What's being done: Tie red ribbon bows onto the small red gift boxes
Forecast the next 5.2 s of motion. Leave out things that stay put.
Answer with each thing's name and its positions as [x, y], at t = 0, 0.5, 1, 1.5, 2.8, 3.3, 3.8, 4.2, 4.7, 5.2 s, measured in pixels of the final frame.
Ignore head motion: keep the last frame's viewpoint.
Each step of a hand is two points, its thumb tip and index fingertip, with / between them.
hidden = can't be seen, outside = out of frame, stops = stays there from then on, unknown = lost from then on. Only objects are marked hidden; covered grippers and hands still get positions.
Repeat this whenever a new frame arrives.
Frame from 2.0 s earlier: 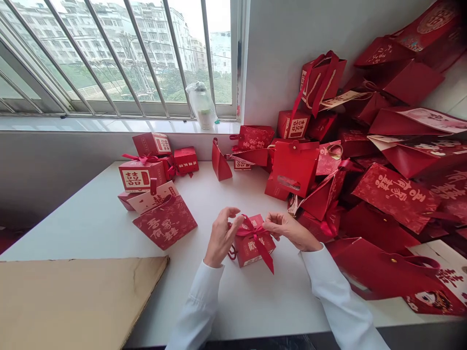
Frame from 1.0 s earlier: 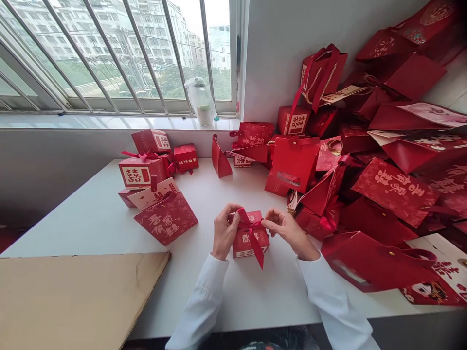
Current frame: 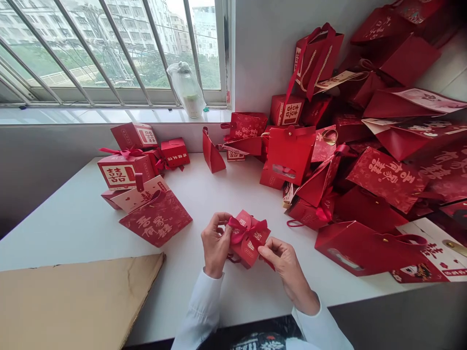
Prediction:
small red gift box with ribbon bow and cord handles: [248, 239] [248, 239] [248, 240] [249, 236] [237, 206] stops
left hand: [232, 222]/[233, 221] [233, 220]/[234, 220] [233, 220]/[235, 220] [236, 215]/[237, 214] [231, 187]/[230, 186] [228, 183]/[228, 185] [224, 186]/[223, 181] [238, 194]/[240, 195] [235, 191]/[236, 192] [235, 195]/[235, 197]
right hand: [259, 246]/[269, 258] [264, 241]/[271, 249] [260, 225]/[266, 229] [261, 219]/[266, 223] [245, 187]/[247, 192] [244, 194]/[245, 191] [244, 194]/[246, 190] stops

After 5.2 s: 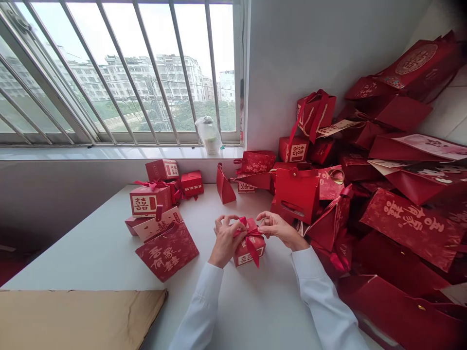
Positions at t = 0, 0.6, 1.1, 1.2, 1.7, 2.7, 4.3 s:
small red gift box with ribbon bow and cord handles: [248, 243] [248, 243] [249, 245] [249, 245] [245, 244] [241, 257] [256, 256]
left hand: [244, 230]/[245, 232] [246, 231]/[247, 232] [248, 217]/[242, 216] [249, 219]/[242, 214] [232, 216]/[227, 214] [198, 241]/[205, 242] [240, 260]/[235, 269]
right hand: [257, 230]/[258, 222] [257, 227]/[259, 218] [256, 223]/[260, 226] [254, 228]/[258, 226] [259, 223]/[259, 222] [269, 218]/[266, 210] [283, 230]/[276, 224]

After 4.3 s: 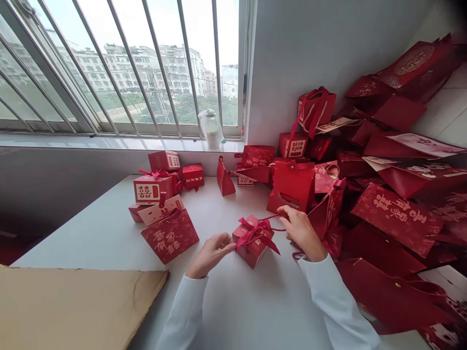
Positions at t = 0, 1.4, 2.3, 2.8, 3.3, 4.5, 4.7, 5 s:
left hand: [238, 243]/[233, 251] [251, 211]/[244, 216] [249, 211]/[244, 216] [249, 215]/[247, 215] [251, 230]/[255, 230] [243, 239]/[241, 245] [242, 239]/[240, 246] [241, 238]/[237, 249]
right hand: [279, 218]/[273, 213] [253, 233]/[248, 231] [254, 244]/[249, 227] [274, 227]/[271, 224] [272, 221]/[269, 215] [266, 231]/[263, 231] [268, 229]/[266, 234] [263, 220]/[267, 227]

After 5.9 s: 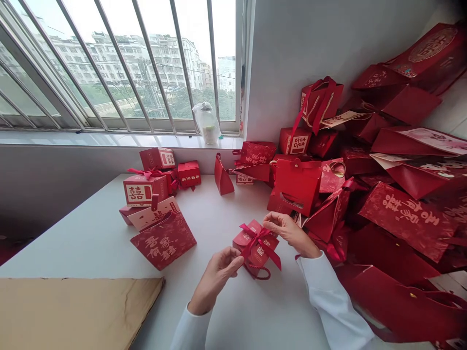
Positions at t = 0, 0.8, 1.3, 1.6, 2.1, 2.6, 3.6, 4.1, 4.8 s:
small red gift box with ribbon bow and cord handles: [255, 247] [255, 250] [255, 249] [255, 251] [255, 250] [254, 254] [255, 263] [257, 282] [261, 277]
left hand: [246, 256]/[241, 264] [245, 257]/[235, 269] [244, 251]/[238, 271] [244, 252]/[241, 272] [243, 256]/[238, 278] [237, 252]/[233, 267] [206, 266]/[201, 254] [232, 270]/[240, 239] [252, 261]/[254, 232]
right hand: [262, 224]/[264, 227] [260, 228]/[261, 227] [255, 232]/[259, 230] [256, 233]/[258, 228] [266, 219]/[263, 222] [262, 237]/[258, 229] [283, 226]/[279, 211] [262, 240]/[256, 213] [263, 243]/[257, 214]

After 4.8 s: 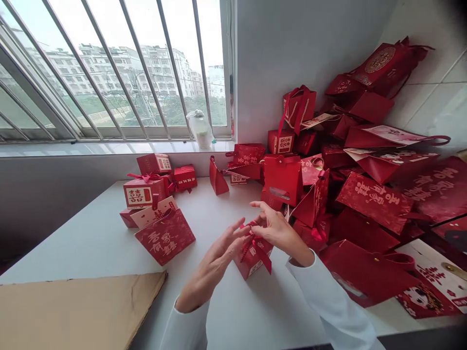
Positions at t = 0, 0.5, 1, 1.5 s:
small red gift box with ribbon bow and cord handles: [252, 253] [248, 243] [218, 265] [216, 264]
left hand: [243, 237]/[245, 218] [257, 251]/[231, 215] [229, 277]/[204, 239] [181, 289]/[186, 290]
right hand: [254, 228]/[249, 205] [241, 223]/[230, 198] [236, 217]/[228, 213] [239, 271]/[205, 225]

